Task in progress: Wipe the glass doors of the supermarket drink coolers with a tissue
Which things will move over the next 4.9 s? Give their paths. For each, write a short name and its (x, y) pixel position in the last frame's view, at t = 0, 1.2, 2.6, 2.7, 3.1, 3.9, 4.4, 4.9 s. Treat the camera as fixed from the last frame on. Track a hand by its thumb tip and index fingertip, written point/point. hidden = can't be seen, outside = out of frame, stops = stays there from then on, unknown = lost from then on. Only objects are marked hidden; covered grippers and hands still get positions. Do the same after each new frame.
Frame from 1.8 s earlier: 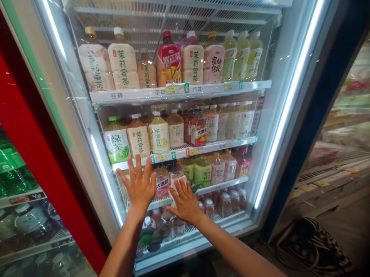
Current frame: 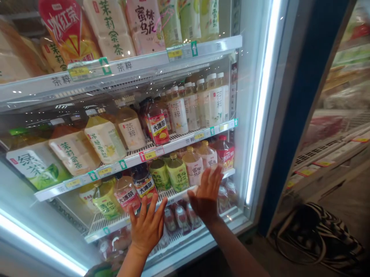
white tissue: (209, 182) (191, 173) outside (36, 136) (63, 136) outside (15, 126) (30, 153)
left hand: (163, 212)/(165, 200) (167, 213)/(166, 199) (19, 205)/outside (16, 205)/outside (38, 163)/outside (60, 118)/outside (81, 140)/(42, 91) (87, 165)/(62, 125)
right hand: (187, 194)/(206, 174) (168, 182)/(186, 161) (41, 169)/outside (66, 178)/(6, 145) (89, 169)/(42, 125) (117, 116)/(85, 45) (121, 129)/(88, 71) (113, 138)/(84, 86)

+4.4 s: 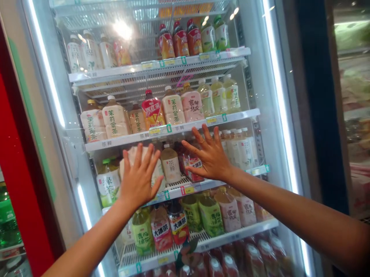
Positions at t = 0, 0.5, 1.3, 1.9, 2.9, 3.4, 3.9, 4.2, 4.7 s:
white tissue: (139, 162) (138, 177) (125, 184) (131, 208) (123, 169) (153, 151) (167, 147) (179, 131) (158, 184)
left hand: (162, 172)/(160, 148) (161, 190)/(161, 164) (140, 193)/(140, 176) (152, 207)/(152, 189) (143, 192)/(138, 172) (173, 175)/(173, 153) (176, 161)/(185, 141) (190, 148)/(202, 131) (173, 192)/(179, 175)
right hand: (185, 168)/(184, 141) (179, 173)/(181, 147) unknown

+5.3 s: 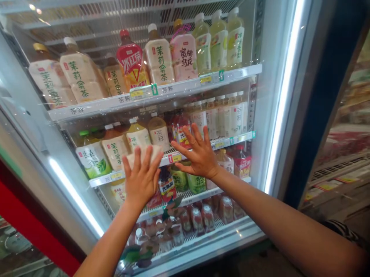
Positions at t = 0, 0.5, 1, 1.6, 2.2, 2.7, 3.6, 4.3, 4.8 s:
white tissue: (143, 161) (143, 165) (122, 197) (87, 160) (114, 184) (134, 125) (130, 115) (45, 119) (101, 146)
left hand: (160, 176)/(163, 160) (160, 180)/(160, 164) (139, 189)/(139, 175) (114, 177)/(103, 162) (133, 182)/(126, 167) (155, 149)/(152, 128) (150, 130)/(151, 105) (85, 140)/(70, 115) (122, 156)/(117, 135)
right hand: (174, 164)/(169, 143) (174, 163)/(169, 143) (174, 163)/(171, 144) (144, 178)/(145, 162) (146, 178)/(146, 161) (186, 142)/(194, 121) (187, 139)/(198, 117) unknown

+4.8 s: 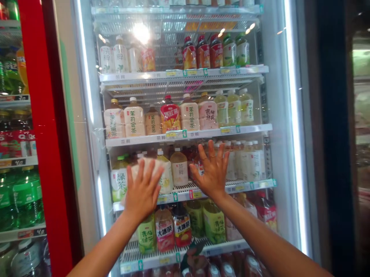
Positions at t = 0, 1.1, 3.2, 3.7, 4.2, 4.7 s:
white tissue: (147, 173) (160, 163) (186, 202) (221, 153) (206, 96) (170, 104)
left hand: (159, 184)/(163, 167) (175, 178)/(180, 161) (180, 219)/(174, 200) (178, 168)/(190, 149) (159, 130)/(162, 111) (147, 123)/(143, 102)

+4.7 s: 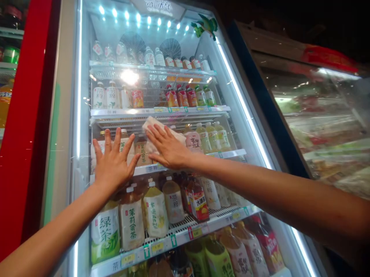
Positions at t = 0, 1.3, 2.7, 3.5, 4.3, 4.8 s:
white tissue: (161, 137) (160, 143) (220, 137) (183, 159) (178, 203) (190, 208)
left hand: (140, 156)/(136, 136) (137, 171)/(134, 149) (176, 162)/(173, 141) (166, 208)/(163, 184) (154, 251)/(146, 227) (152, 256)/(147, 232)
right hand: (148, 152)/(146, 127) (148, 151)/(143, 133) (211, 141)/(211, 129) (172, 171)/(174, 151) (166, 223)/(166, 203) (179, 230)/(181, 209)

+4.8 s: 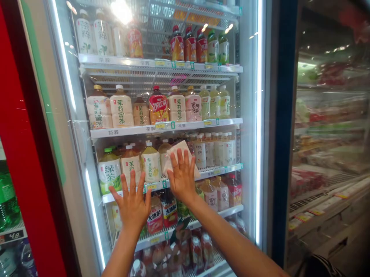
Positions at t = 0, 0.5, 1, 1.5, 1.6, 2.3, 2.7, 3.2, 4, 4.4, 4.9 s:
white tissue: (180, 160) (205, 157) (232, 164) (222, 151) (215, 148) (165, 165) (158, 140) (170, 135) (209, 138) (221, 125) (207, 108)
left hand: (147, 189)/(144, 174) (179, 180)/(180, 162) (203, 173)/(206, 156) (201, 176)/(204, 159) (194, 178)/(196, 160) (142, 189)/(138, 171) unknown
right hand: (169, 175)/(173, 160) (195, 167)/(202, 152) (222, 167)/(229, 153) (211, 157)/(221, 142) (205, 156)/(216, 141) (153, 175)/(155, 159) (146, 161)/(143, 143) (160, 148)/(158, 129) (200, 136)/(207, 119) (208, 131)/(216, 113) (190, 123)/(202, 101)

